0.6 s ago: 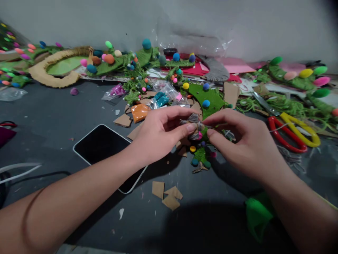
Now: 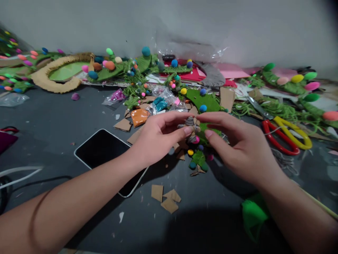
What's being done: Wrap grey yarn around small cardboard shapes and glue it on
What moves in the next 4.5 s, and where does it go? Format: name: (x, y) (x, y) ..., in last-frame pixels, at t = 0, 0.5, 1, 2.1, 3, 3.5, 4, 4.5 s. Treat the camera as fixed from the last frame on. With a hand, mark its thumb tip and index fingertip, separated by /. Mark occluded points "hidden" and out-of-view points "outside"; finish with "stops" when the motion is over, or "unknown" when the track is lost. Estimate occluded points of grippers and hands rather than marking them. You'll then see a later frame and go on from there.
small cardboard shape wrapped in grey yarn: (191, 129) (195, 133) (193, 131) (190, 134) (193, 133) (188, 128) (188, 137) (195, 137)
grey yarn: (273, 132) (276, 131) (269, 133) (271, 133) (269, 135) (266, 135) (267, 135) (277, 132)
left hand: (198, 129)/(197, 118) (200, 134)/(201, 119) (199, 132)/(197, 119) (193, 140)/(198, 127) (198, 134)/(198, 125) (193, 131)/(192, 120) (194, 140)/(198, 131) (198, 141)/(203, 131)
right hand: (206, 133)/(196, 120) (203, 133)/(196, 129) (200, 139)/(195, 137) (199, 141)/(196, 141) (201, 135)/(196, 136) (198, 141)/(192, 140) (199, 143)/(196, 145) (203, 136)/(203, 137)

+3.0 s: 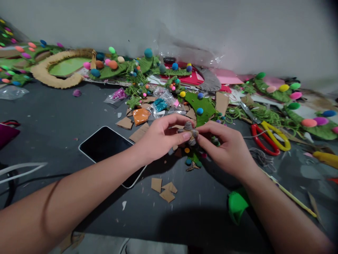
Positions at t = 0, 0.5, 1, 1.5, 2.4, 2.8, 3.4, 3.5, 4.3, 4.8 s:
grey yarn: (252, 137) (250, 137) (250, 137) (258, 135) (248, 137) (248, 137) (255, 135) (256, 135) (250, 137) (262, 134)
left hand: (194, 135)/(194, 126) (190, 131)/(189, 121) (191, 139)/(194, 131) (194, 140)/(198, 132) (190, 131)/(188, 121) (187, 135)/(194, 126) (195, 140)/(196, 130) (196, 141)/(196, 130) (189, 131)/(188, 119) (191, 131)/(191, 119)
right hand: (197, 135)/(193, 136) (194, 140)/(189, 139) (195, 142)/(192, 144) (199, 136)/(198, 137) (193, 143)/(188, 144) (193, 145)/(188, 144) (198, 134)/(198, 135) (198, 134)/(198, 135) (194, 141)/(191, 141) (200, 134)/(194, 131)

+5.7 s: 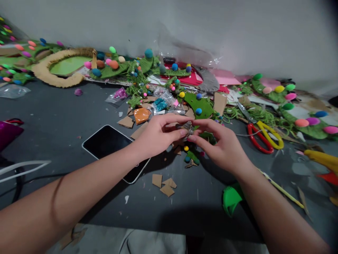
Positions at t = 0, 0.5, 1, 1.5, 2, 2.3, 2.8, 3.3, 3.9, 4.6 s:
small cardboard shape wrapped in grey yarn: (187, 130) (184, 127) (178, 129) (180, 129) (183, 134) (183, 138) (187, 140) (188, 135) (187, 133) (183, 128)
grey yarn: (247, 135) (250, 135) (254, 134) (249, 134) (250, 134) (246, 135) (246, 135) (246, 135) (246, 135) (232, 136)
left hand: (189, 132)/(193, 121) (185, 129)/(186, 121) (181, 130)/(182, 124) (184, 132)/(184, 125) (184, 132)/(181, 124) (187, 136)/(184, 129) (192, 139)/(192, 134) (193, 137)/(192, 128) (194, 134)/(190, 125) (189, 130)/(182, 122)
right hand: (192, 137)/(190, 127) (193, 134)/(191, 131) (202, 125)/(202, 128) (192, 141)/(189, 120) (192, 137)/(191, 137) (193, 138)/(191, 140) (195, 134)/(196, 137) (193, 133)/(195, 137) (190, 134)/(191, 139) (208, 133)/(216, 140)

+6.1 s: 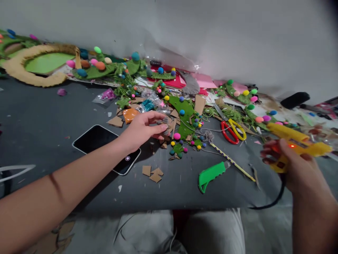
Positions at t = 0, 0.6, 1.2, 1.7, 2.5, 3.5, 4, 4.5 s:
yellow hot glue gun: (259, 143) (210, 123) (202, 131) (201, 132) (214, 126) (203, 135) (200, 133) (198, 131)

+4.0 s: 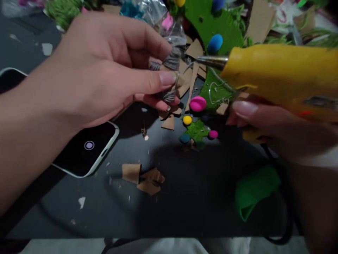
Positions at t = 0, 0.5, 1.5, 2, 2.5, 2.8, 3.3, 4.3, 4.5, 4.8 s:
yellow hot glue gun: (289, 85) (275, 84) (293, 87) (284, 86) (263, 82) (268, 85) (269, 86) (287, 80) (269, 88) (283, 85)
left hand: (176, 86)/(177, 64) (176, 85)/(175, 60) (177, 82)/(173, 63) (174, 80)/(172, 64) (172, 80)/(169, 59) (172, 81)/(175, 63) (170, 80)/(173, 63) (174, 81)/(172, 63) (172, 81)/(172, 63) (173, 80)/(174, 61)

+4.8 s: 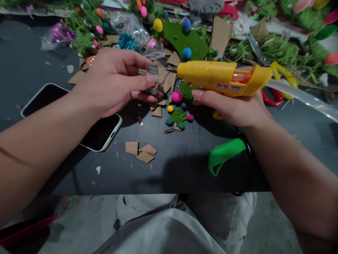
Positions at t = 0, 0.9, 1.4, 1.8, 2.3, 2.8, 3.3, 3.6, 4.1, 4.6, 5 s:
right hand: (193, 94)/(190, 84) (193, 97)/(190, 91) (194, 96)/(193, 94) (193, 96)/(194, 95) (194, 96)/(195, 97) (192, 96)/(190, 92) (194, 95)/(192, 93) (193, 96)/(192, 94) (194, 95)/(190, 90) stops

